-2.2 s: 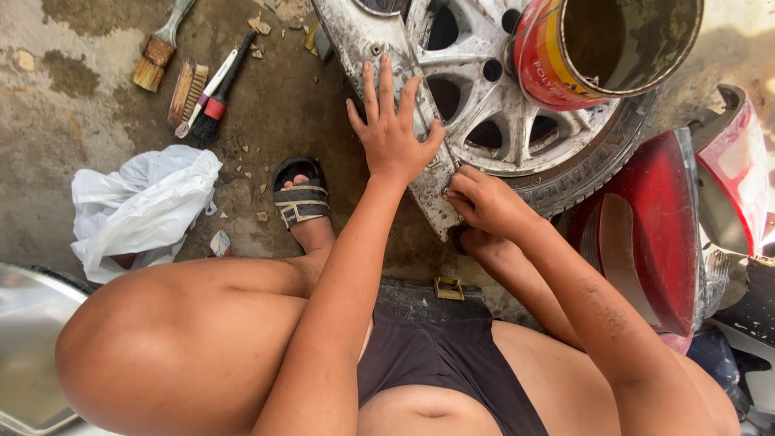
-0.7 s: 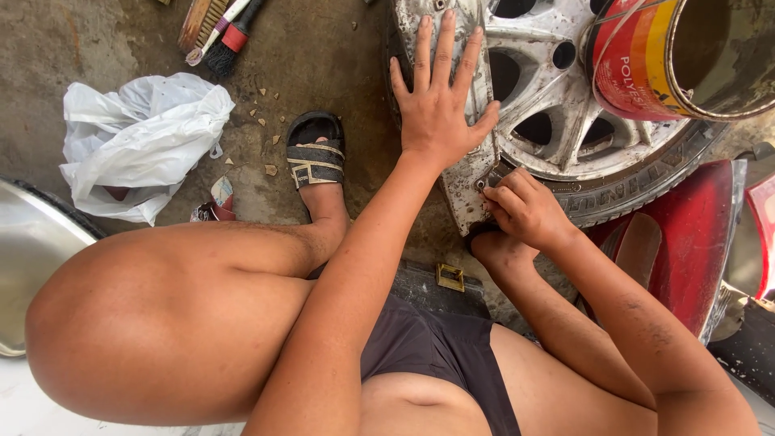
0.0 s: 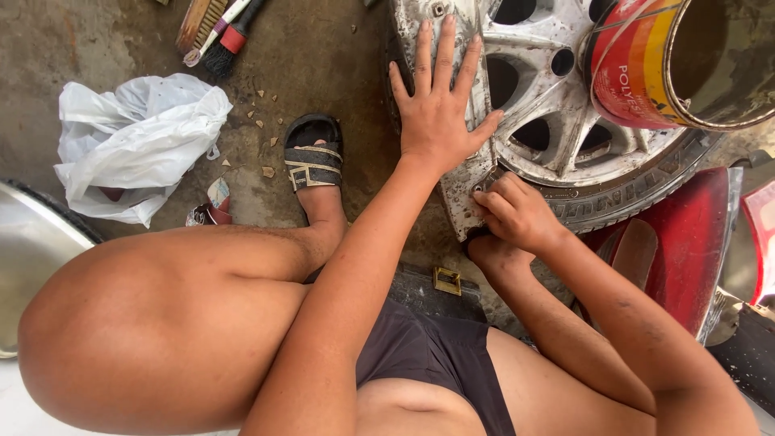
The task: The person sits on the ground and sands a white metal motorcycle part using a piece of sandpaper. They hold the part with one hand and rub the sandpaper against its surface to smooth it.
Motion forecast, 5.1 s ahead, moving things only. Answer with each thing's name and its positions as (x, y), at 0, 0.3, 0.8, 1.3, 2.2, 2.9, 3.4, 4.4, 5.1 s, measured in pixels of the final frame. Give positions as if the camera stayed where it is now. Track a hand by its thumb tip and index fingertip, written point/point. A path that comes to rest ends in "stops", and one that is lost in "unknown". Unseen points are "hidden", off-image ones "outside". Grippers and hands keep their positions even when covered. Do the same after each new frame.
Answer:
small folded piece of sandpaper: (492, 180) (497, 180) (493, 176) (484, 182) (570, 182) (496, 204) (492, 188) (489, 188) (695, 371)
left hand: (505, 104)/(480, 35) (505, 103)/(480, 35) (505, 102)/(482, 33) (504, 102)/(482, 33) (506, 102)/(485, 30) (498, 114)/(482, 40) (500, 116)/(481, 44) (502, 114)/(481, 42) (614, 153)/(616, 119)
right hand: (481, 198)/(484, 199) (487, 199)/(492, 200) (477, 200)/(482, 197) (474, 194)/(475, 191) (554, 168)/(569, 205) (485, 202)/(488, 203) (484, 186)/(485, 190) (480, 184)/(483, 188) (737, 367)/(715, 353)

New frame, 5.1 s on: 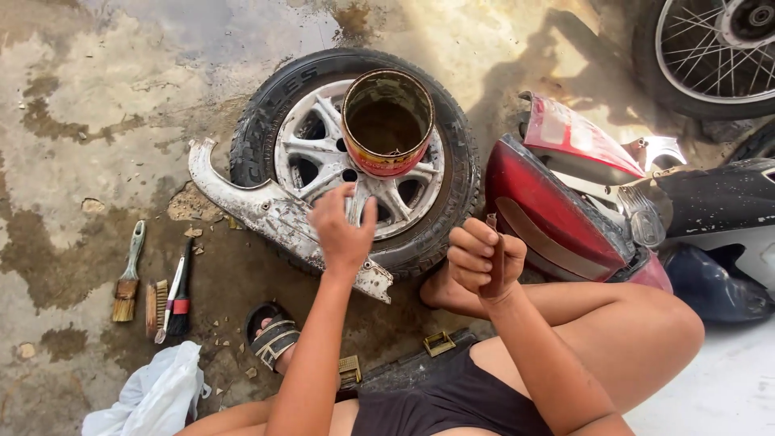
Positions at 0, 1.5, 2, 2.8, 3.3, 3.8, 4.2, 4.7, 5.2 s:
small folded piece of sandpaper: (495, 257) (424, 280) (392, 126) (375, 136) (363, 227) (378, 263) stops
left hand: (376, 198)/(359, 187) (408, 226)/(400, 249) (326, 231)/(291, 208) stops
right hand: (500, 237)/(494, 240) (402, 275)/(412, 278) (371, 109)/(370, 111) (357, 126)/(360, 117) (357, 236)/(361, 237) (369, 265)/(371, 264) (374, 268)/(376, 269) (376, 268)/(382, 269) (374, 261)/(376, 268)

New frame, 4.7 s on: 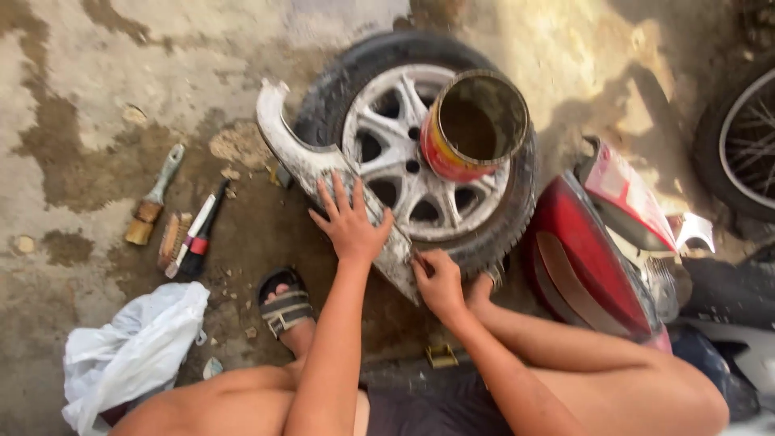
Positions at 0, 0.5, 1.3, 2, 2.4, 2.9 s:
small folded piece of sandpaper: (421, 263) (420, 260) (421, 255) (419, 264) (418, 262) (441, 278)
right hand: (415, 265)/(419, 267) (415, 257)/(416, 264) (416, 253)/(419, 255) (412, 261)/(415, 266) (410, 257)/(414, 266) (438, 274)/(438, 278)

